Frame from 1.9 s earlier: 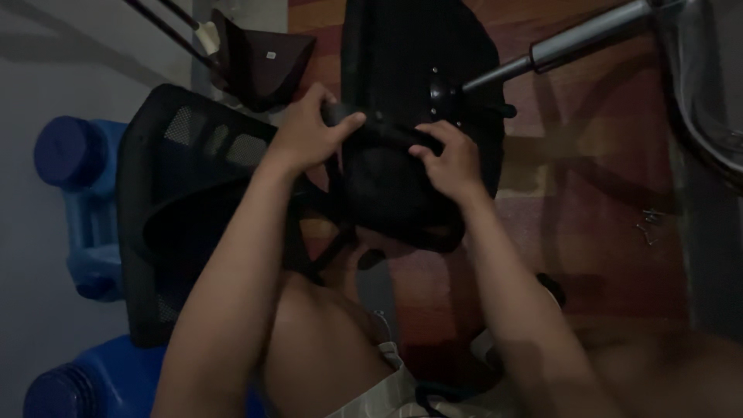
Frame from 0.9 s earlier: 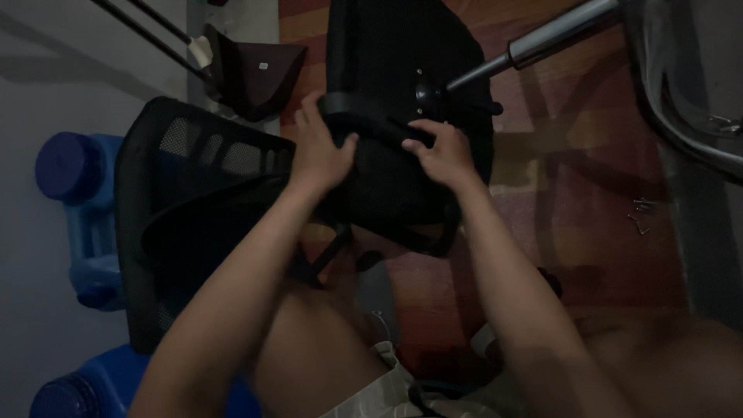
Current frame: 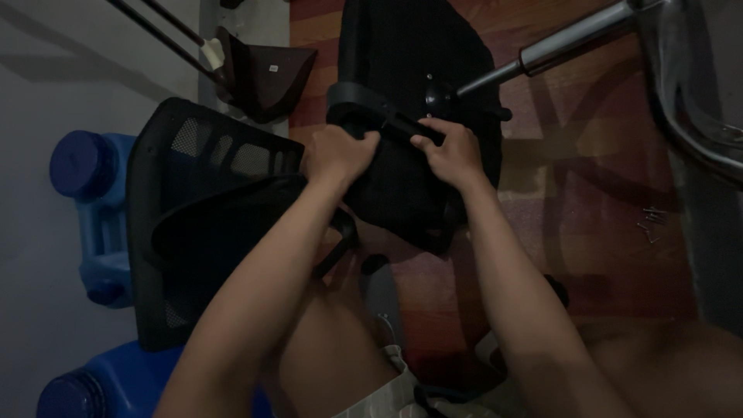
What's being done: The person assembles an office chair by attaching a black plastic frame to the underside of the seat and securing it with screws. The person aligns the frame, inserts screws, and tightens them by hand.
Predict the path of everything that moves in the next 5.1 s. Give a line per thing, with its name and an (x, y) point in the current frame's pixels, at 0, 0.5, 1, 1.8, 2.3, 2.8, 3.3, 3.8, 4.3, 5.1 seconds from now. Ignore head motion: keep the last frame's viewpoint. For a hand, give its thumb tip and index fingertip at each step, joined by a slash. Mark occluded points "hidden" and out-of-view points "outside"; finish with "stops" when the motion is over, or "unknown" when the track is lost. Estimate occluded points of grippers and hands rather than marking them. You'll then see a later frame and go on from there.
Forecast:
left hand: (374, 139)/(351, 157) (375, 144)/(347, 152) (370, 143)/(344, 153) (353, 114)/(331, 94) (353, 114)/(332, 99) (354, 116)/(333, 101) (358, 121)/(334, 101) (357, 138)/(331, 98) stops
right hand: (413, 138)/(421, 123) (411, 139)/(419, 123) (412, 140)/(419, 123) (392, 149)/(389, 138) (369, 162)/(374, 149) (381, 155)/(379, 151) (371, 164)/(362, 149) (379, 156)/(371, 142) (376, 160)/(367, 147) (376, 161)/(370, 149)

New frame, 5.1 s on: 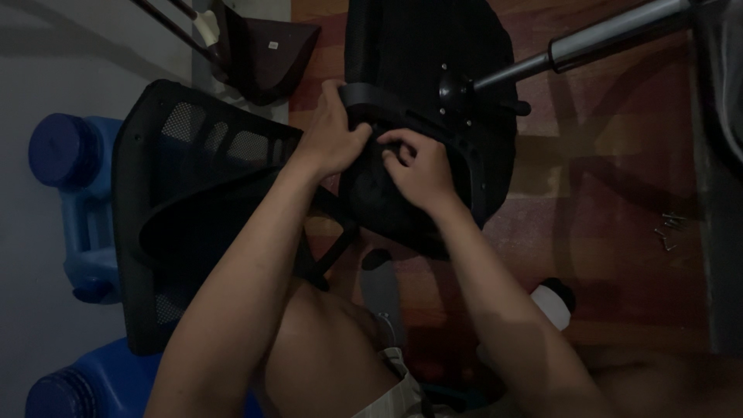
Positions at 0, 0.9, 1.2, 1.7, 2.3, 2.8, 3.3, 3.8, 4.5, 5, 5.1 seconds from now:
black plastic armrest frame: (402, 111) (403, 116) (402, 147) (418, 190) (411, 219) stops
left hand: (367, 127)/(341, 86) (359, 115)/(334, 88) (345, 158)/(340, 138) (346, 211)/(345, 200) (388, 158)/(355, 161) (382, 156)/(360, 158) (381, 157)/(358, 164) (384, 152)/(356, 167) (377, 151)/(359, 171) (377, 149)/(356, 169) (375, 148)/(355, 167)
right hand: (387, 153)/(381, 141) (444, 155)/(462, 130) (447, 190)/(455, 165) (421, 158)/(420, 148) (395, 167)/(422, 148) (396, 168)/(420, 151) (400, 148)/(407, 134) (396, 150)/(400, 135) (391, 153)/(382, 135) (413, 149)/(392, 132) (426, 145)/(402, 123)

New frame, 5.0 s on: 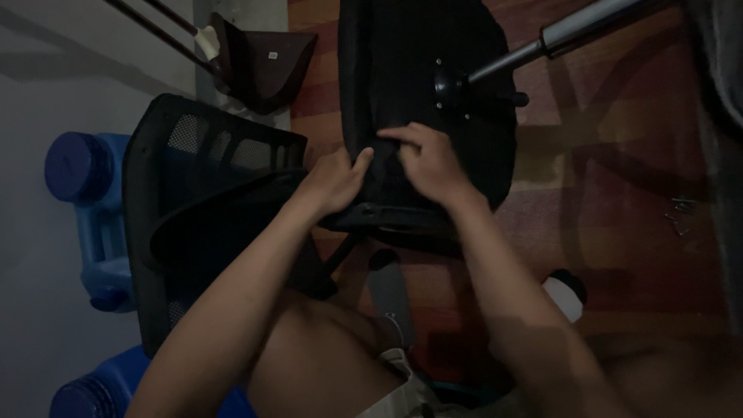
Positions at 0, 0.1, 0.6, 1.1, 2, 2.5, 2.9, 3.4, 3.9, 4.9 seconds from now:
small silver screw: hidden hidden hidden (383, 138) (400, 130) (399, 131) (395, 136) (396, 131) (389, 133) (382, 139)
left hand: (371, 148)/(353, 169) (369, 148)/(352, 167) (380, 151)/(362, 166) (377, 150)/(359, 168) (391, 181)/(362, 166) (394, 176)/(364, 162) (379, 160)/(352, 168) (372, 162)/(356, 163) (375, 162)/(355, 167) (369, 157)/(357, 174)
right hand: (406, 148)/(385, 131) (419, 143)/(395, 121) (401, 125)/(404, 133) (390, 139)/(392, 136) (390, 135)/(393, 135) (387, 134)/(389, 135) (388, 137)/(390, 137) (396, 129)/(396, 128) (390, 131)/(389, 132) (384, 133)/(385, 139)

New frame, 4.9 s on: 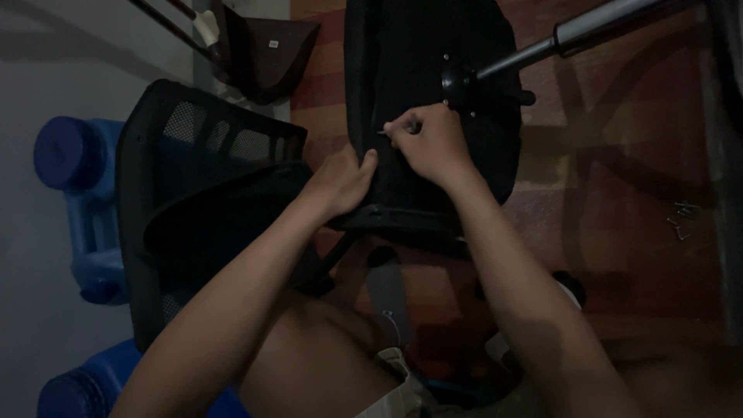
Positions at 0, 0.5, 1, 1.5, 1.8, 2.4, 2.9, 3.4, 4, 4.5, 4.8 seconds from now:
small silver screw: (387, 131) hidden hidden hidden (404, 150) (399, 165) (409, 175) (413, 177) hidden hidden hidden
left hand: (372, 150)/(359, 168) (375, 148)/(358, 161) (371, 153)/(359, 164) (370, 155)/(360, 167) (371, 153)/(358, 161) (368, 150)/(356, 158) (367, 151)/(355, 157) (374, 140)/(351, 167) (365, 140)/(357, 164) (367, 138)/(358, 167) (396, 170)/(361, 149)
right hand: (388, 126)/(390, 132) (423, 112)/(404, 120) (386, 131)/(388, 133) (388, 138)/(385, 132) (382, 146)/(381, 130) (378, 150)/(377, 137) (378, 169)/(373, 139) (383, 174)/(377, 154) (423, 165)/(425, 132) (407, 174)/(405, 135) (418, 169)/(433, 155)

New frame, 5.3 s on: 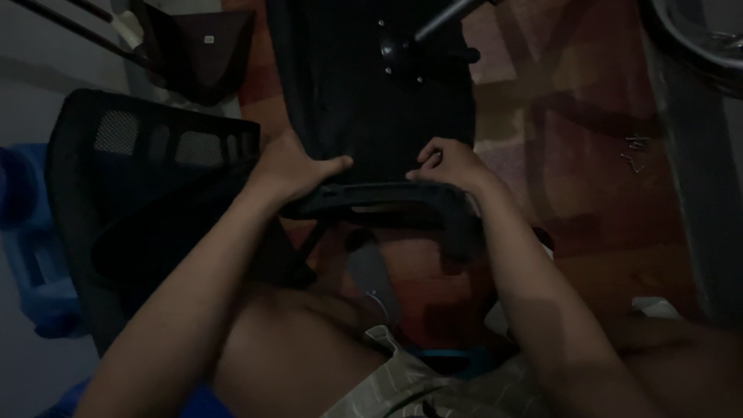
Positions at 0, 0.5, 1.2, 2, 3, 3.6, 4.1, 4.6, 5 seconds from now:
black plastic armrest frame: (374, 197) (374, 197) (374, 197) (374, 197) (408, 193) (485, 210) (601, 219) (638, 173) (655, 193)
left hand: (349, 166)/(315, 137) (358, 190)/(306, 122) (354, 184)/(310, 126) (351, 175)/(311, 124) (356, 172)/(327, 167) (409, 160)/(403, 104) (533, 198)/(558, 139) (534, 187)/(572, 125) (495, 177)/(522, 110)
right hand: (409, 180)/(423, 164) (414, 167)/(421, 163) (416, 175)/(412, 164) (437, 145)/(430, 143) (424, 203)/(429, 179) (517, 185)/(510, 172) (637, 213)/(635, 190) (591, 173)/(604, 173) (551, 165)/(565, 156)

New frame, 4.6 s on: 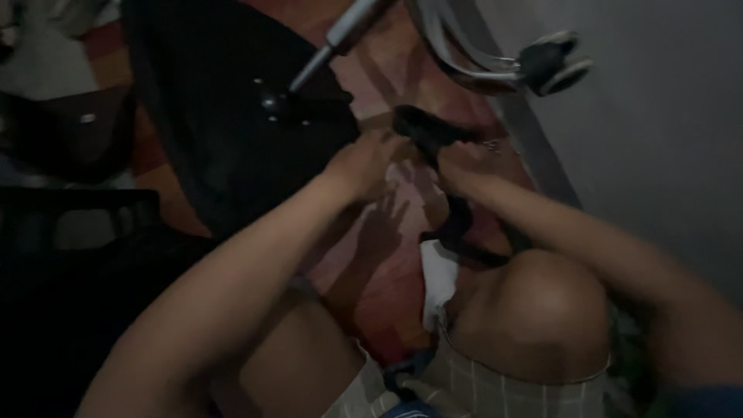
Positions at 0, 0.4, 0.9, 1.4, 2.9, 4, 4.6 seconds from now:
black plastic armrest frame: (447, 157) (460, 167) (381, 187) stops
black chair seat with gas lift and wheeled base: (241, 114) (241, 114) (260, 130) (259, 131) (257, 174) (247, 182) (272, 173)
left hand: (391, 186)/(404, 134) (356, 182)/(361, 128) (224, 138)/(164, 102) (239, 172)/(148, 120) (129, 163)/(116, 180) (161, 194)/(145, 207) (204, 182)/(187, 196)
right hand: (438, 171)/(449, 170) (412, 172)/(422, 164) (351, 28)/(369, 39) (344, 0)/(366, 11) outside outside (327, 14)/(324, 17)

